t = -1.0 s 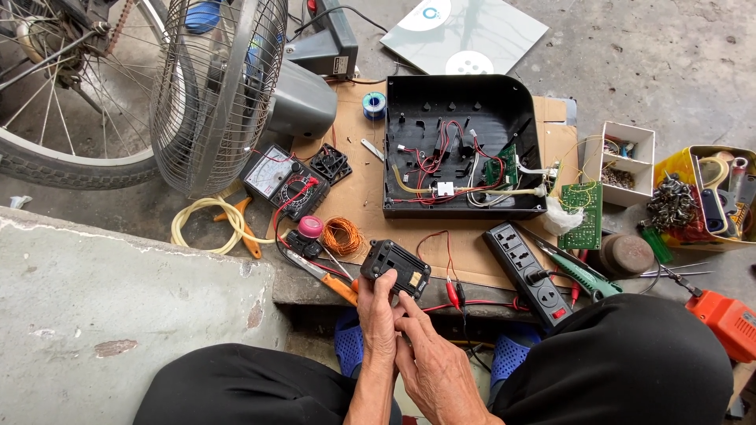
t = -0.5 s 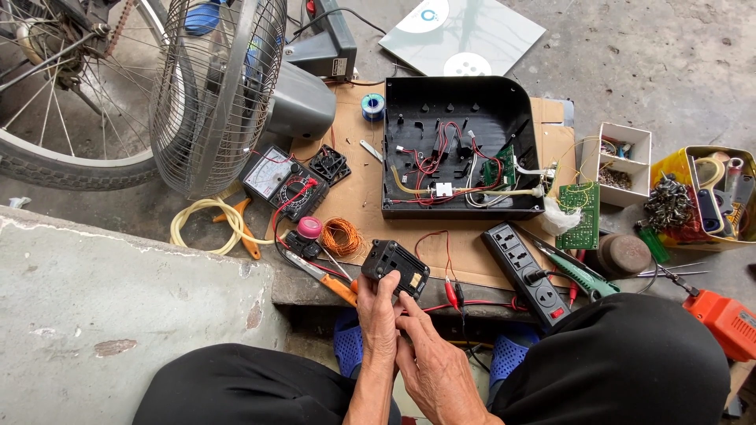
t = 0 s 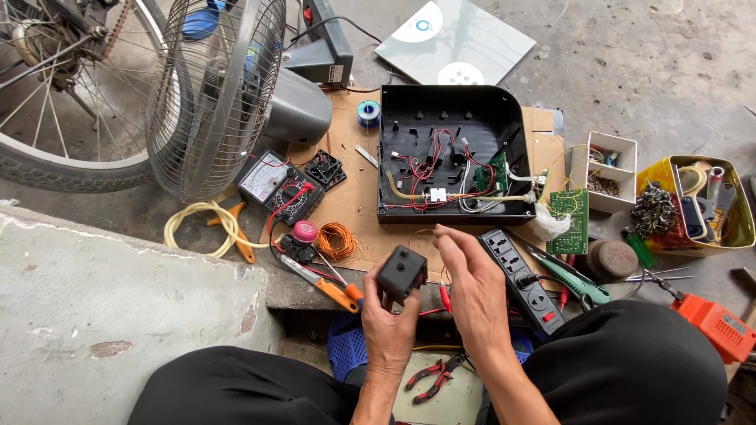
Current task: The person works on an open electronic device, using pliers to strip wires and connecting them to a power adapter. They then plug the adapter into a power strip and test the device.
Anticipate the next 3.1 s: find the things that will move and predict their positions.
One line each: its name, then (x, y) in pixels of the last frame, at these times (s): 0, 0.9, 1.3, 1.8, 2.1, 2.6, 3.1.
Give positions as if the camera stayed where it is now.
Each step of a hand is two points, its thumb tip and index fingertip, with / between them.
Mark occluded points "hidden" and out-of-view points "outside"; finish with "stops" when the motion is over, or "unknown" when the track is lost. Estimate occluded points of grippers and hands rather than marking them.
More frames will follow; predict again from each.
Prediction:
black power adapter: (402, 273) (407, 282) (408, 280) (408, 281) (407, 281) (411, 281) (423, 281)
left hand: (414, 293)/(393, 261) (427, 298)/(399, 262) (428, 296)/(399, 262) (428, 296)/(398, 262) (426, 296)/(399, 262) (425, 303)/(400, 262) (427, 285)/(408, 254)
right hand: (444, 243)/(431, 233) (414, 267)/(410, 252) (413, 268)/(410, 252) (414, 267)/(409, 252) (414, 267)/(410, 252) (442, 254)/(411, 257) (492, 264)/(441, 260)

